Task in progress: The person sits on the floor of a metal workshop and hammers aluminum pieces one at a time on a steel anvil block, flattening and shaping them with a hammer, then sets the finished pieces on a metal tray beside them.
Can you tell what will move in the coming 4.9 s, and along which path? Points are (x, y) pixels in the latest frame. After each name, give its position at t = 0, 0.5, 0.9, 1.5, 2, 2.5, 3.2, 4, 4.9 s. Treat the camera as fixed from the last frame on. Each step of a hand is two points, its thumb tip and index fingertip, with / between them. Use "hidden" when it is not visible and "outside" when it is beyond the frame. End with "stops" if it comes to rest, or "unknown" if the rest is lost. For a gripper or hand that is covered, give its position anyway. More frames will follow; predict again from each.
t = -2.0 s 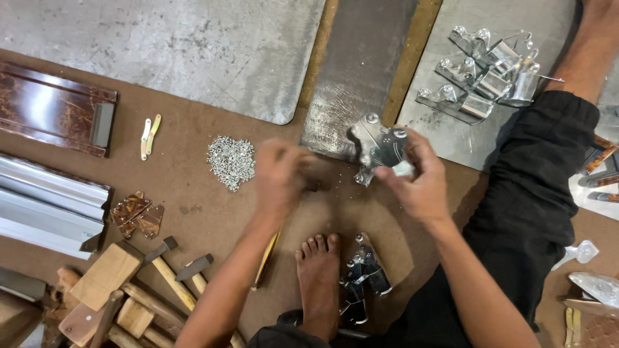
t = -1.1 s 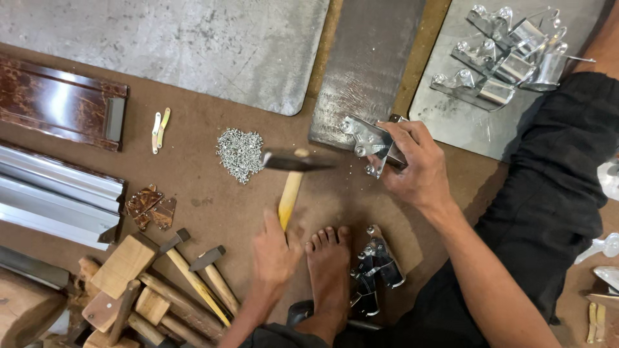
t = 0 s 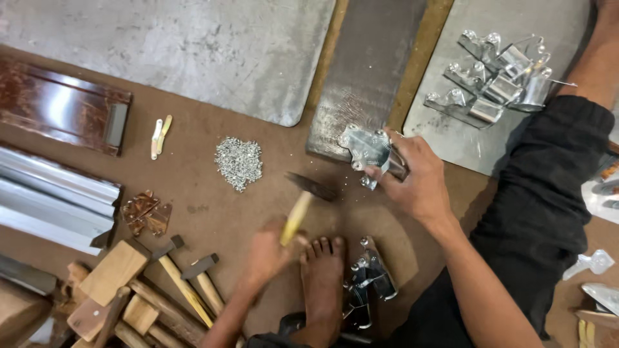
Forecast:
yellow-handled hammer: (295, 218) (282, 224) (282, 224) (283, 215) (305, 191) (276, 207) (287, 232) (286, 230) (279, 276)
shiny aluminum bracket with curved band: (372, 151) (386, 149) (389, 153) (374, 153) (386, 155) (375, 154) (424, 168) (362, 146) (361, 140)
left hand: (296, 234)/(288, 216) (231, 186)/(231, 176) (343, 144)/(346, 126) (290, 237)/(276, 220) (318, 221)/(312, 187) (283, 222)/(270, 213) (237, 168)/(235, 167) (294, 234)/(281, 221) (305, 213)/(297, 200)
right hand: (369, 172)/(387, 130) (390, 160)/(399, 134) (391, 173)/(404, 140) (370, 175)/(381, 135) (369, 174)/(384, 140) (368, 173)/(382, 133) (442, 141)/(443, 127) (367, 119)/(383, 126) (362, 121)/(377, 126)

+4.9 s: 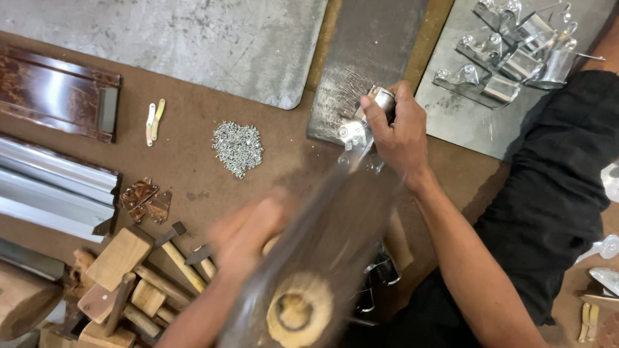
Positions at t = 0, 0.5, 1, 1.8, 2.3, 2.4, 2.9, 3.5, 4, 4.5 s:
yellow-handled hammer: (280, 266) (275, 218) (275, 218) (277, 214) (308, 207) (301, 170) (309, 175) (281, 227) (281, 227) (284, 218)
shiny aluminum bracket with curved band: (366, 122) (432, 120) (462, 113) stops
shiny aluminum bracket with curved band: (384, 263) (384, 263) (386, 228) (362, 128) (360, 126) (362, 129) (358, 127) (416, 136) (416, 131) (380, 141)
left hand: (306, 200)/(297, 186) (275, 203)/(260, 192) (238, 161)/(238, 156) (283, 219)/(273, 206) (304, 186)/(294, 173) (297, 182)/(297, 159) (311, 184)/(309, 174) (237, 139)/(236, 125) (310, 154)/(311, 137) (290, 225)/(274, 208)
right hand: (366, 100)/(383, 105) (454, 132)/(477, 127) (387, 257)/(391, 243) (360, 147)/(369, 103) (363, 147)/(360, 104) (362, 147)/(360, 105) (364, 147)/(361, 104) (484, 143)/(433, 117) (453, 141)/(419, 115) (376, 172)/(390, 120)

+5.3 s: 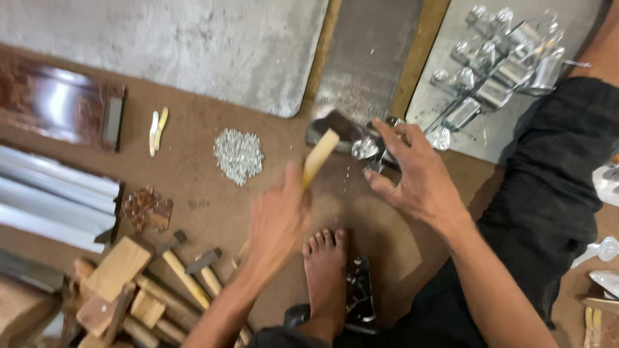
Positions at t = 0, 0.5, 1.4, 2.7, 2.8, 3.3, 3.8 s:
yellow-handled hammer: (308, 174) (298, 169) (278, 219) (281, 199) (297, 199) (301, 254) (252, 247)
shiny aluminum bracket with curved band: (373, 147) (372, 144) (393, 150) (376, 151) (376, 152) (372, 151) (370, 149)
left hand: (309, 191)/(304, 172) (298, 197)/(290, 179) (236, 164)/(235, 158) (291, 218)/(270, 199) (288, 216)/(276, 198) (295, 230)/(281, 211) (298, 226)/(281, 199)
right hand: (371, 178)/(377, 122) (367, 176)/(375, 121) (441, 136)/(403, 125) (371, 174)/(377, 131) (371, 174)/(375, 130) (372, 172)/(375, 129) (379, 169)/(374, 129)

